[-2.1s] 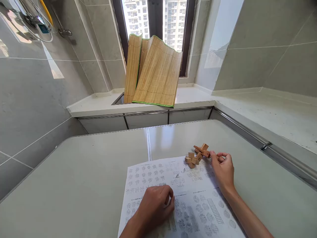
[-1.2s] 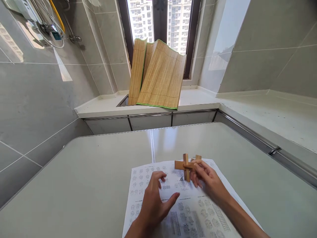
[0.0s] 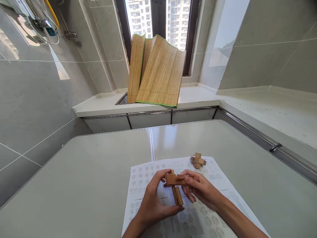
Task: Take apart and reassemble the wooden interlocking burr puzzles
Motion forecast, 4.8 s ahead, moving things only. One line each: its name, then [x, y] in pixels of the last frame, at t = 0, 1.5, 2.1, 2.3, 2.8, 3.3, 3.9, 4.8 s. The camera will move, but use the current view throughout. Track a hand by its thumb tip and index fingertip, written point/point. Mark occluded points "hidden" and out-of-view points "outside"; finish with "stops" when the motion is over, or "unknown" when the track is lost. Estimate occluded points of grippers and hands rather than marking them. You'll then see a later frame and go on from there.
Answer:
left hand: [180, 209]/[172, 173] [175, 194]/[172, 169] [183, 210]/[171, 169] [186, 215]/[171, 170] [176, 192]/[175, 170] [176, 192]/[178, 171] [176, 190]/[183, 175] [173, 183]/[175, 184]
right hand: [184, 177]/[180, 183] [175, 194]/[170, 176] [177, 187]/[169, 176] [178, 185]/[171, 175] [181, 181]/[173, 173] [181, 179]/[172, 170] [182, 179]/[171, 169] [185, 172]/[181, 161]

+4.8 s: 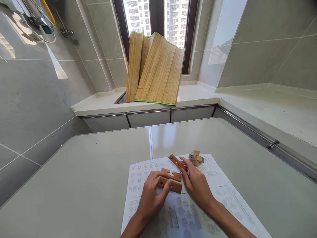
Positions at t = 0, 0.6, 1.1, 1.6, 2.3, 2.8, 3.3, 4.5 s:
reddish-brown flat slotted wooden puzzle: [172, 177] [170, 176] [169, 181] [168, 185] [143, 168] [136, 170] stops
left hand: [170, 181]/[172, 181] [162, 176]/[158, 181] [171, 188]/[168, 173] [173, 191]/[172, 170] [146, 169]/[137, 160] [160, 177]/[158, 164] [167, 186]/[172, 179] [168, 189]/[176, 185]
right hand: [183, 169]/[179, 158] [181, 170]/[175, 167] [178, 171]/[175, 173] [175, 177]/[168, 175] [176, 175]/[171, 172] [176, 175]/[171, 173] stops

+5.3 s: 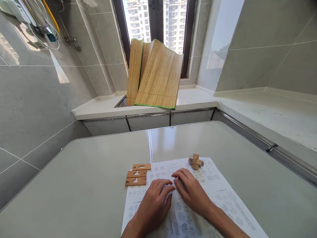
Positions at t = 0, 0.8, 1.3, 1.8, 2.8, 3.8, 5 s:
light wooden notched block burr puzzle: [196, 162] [196, 162] [196, 162] [196, 162] [193, 159] [178, 176] [170, 188]
left hand: [169, 194]/[177, 191] [170, 194]/[176, 191] [169, 194]/[176, 191] [169, 194]/[175, 195] [169, 194]/[175, 196] [171, 192]/[167, 173] [177, 203]/[172, 178]
right hand: [177, 180]/[172, 180] [177, 180]/[172, 179] [178, 179]/[171, 179] [185, 167]/[189, 159] [188, 164]/[191, 160] [185, 171]/[187, 181] [177, 185]/[172, 185]

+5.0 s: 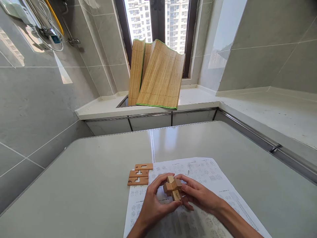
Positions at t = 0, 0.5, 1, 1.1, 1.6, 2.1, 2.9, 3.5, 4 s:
light wooden notched block burr puzzle: [173, 188] [171, 187] [171, 186] [172, 187] [172, 188] [178, 196] [175, 190] [169, 183] [166, 175]
left hand: [180, 203]/[175, 177] [173, 188]/[172, 171] [175, 196]/[167, 169] [176, 199]/[168, 169] [178, 202]/[170, 174] [179, 214]/[177, 179] [179, 207]/[171, 171] [175, 192]/[169, 172] [160, 175]/[151, 165]
right hand: [180, 184]/[174, 184] [178, 183]/[176, 183] [176, 189]/[169, 194] [176, 191]/[170, 198] [176, 192]/[174, 198] [176, 194]/[178, 208] [181, 189]/[176, 202] [175, 183]/[173, 191] [183, 170]/[180, 178]

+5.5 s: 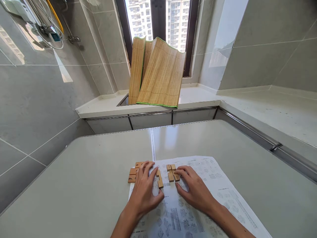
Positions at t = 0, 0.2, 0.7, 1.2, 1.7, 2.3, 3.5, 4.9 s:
light wooden notched block burr puzzle: [168, 175] [167, 176] [163, 180] [163, 190] [147, 197] [134, 199] [130, 198] [130, 198]
left hand: [157, 189]/[162, 169] [162, 190]/[162, 165] [160, 191]/[162, 167] [169, 201]/[170, 178] [152, 202]/[150, 181] [141, 197]/[132, 183] [176, 188]/[176, 193] [174, 189]/[175, 196]
right hand: [180, 183]/[174, 175] [179, 186]/[171, 175] [178, 193]/[166, 180] [179, 196]/[167, 186] [178, 190]/[172, 183] [180, 188]/[173, 186] [180, 178]/[177, 179] [179, 183]/[175, 185]

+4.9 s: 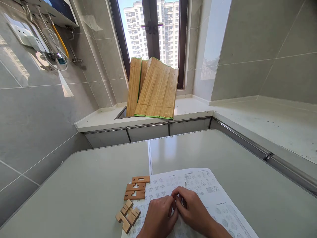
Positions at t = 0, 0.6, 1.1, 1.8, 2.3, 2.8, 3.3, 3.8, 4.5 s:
reddish-brown flat slotted wooden puzzle: [136, 187] [136, 187] [136, 187] [142, 182] [141, 182] [168, 186] stops
left hand: [173, 207]/[173, 215] [172, 207]/[173, 214] [172, 207]/[173, 214] [148, 195]/[147, 182] [147, 192]/[144, 181] [171, 200]/[174, 185] [168, 197]/[159, 179] [167, 199]/[160, 181] [167, 195]/[156, 178]
right hand: [177, 200]/[173, 203] [177, 200]/[173, 203] [177, 199]/[173, 203] [179, 201]/[174, 204] [179, 200]/[175, 203] [181, 193]/[175, 187] [180, 191]/[176, 185] [180, 187]/[178, 185] [181, 186]/[178, 183]

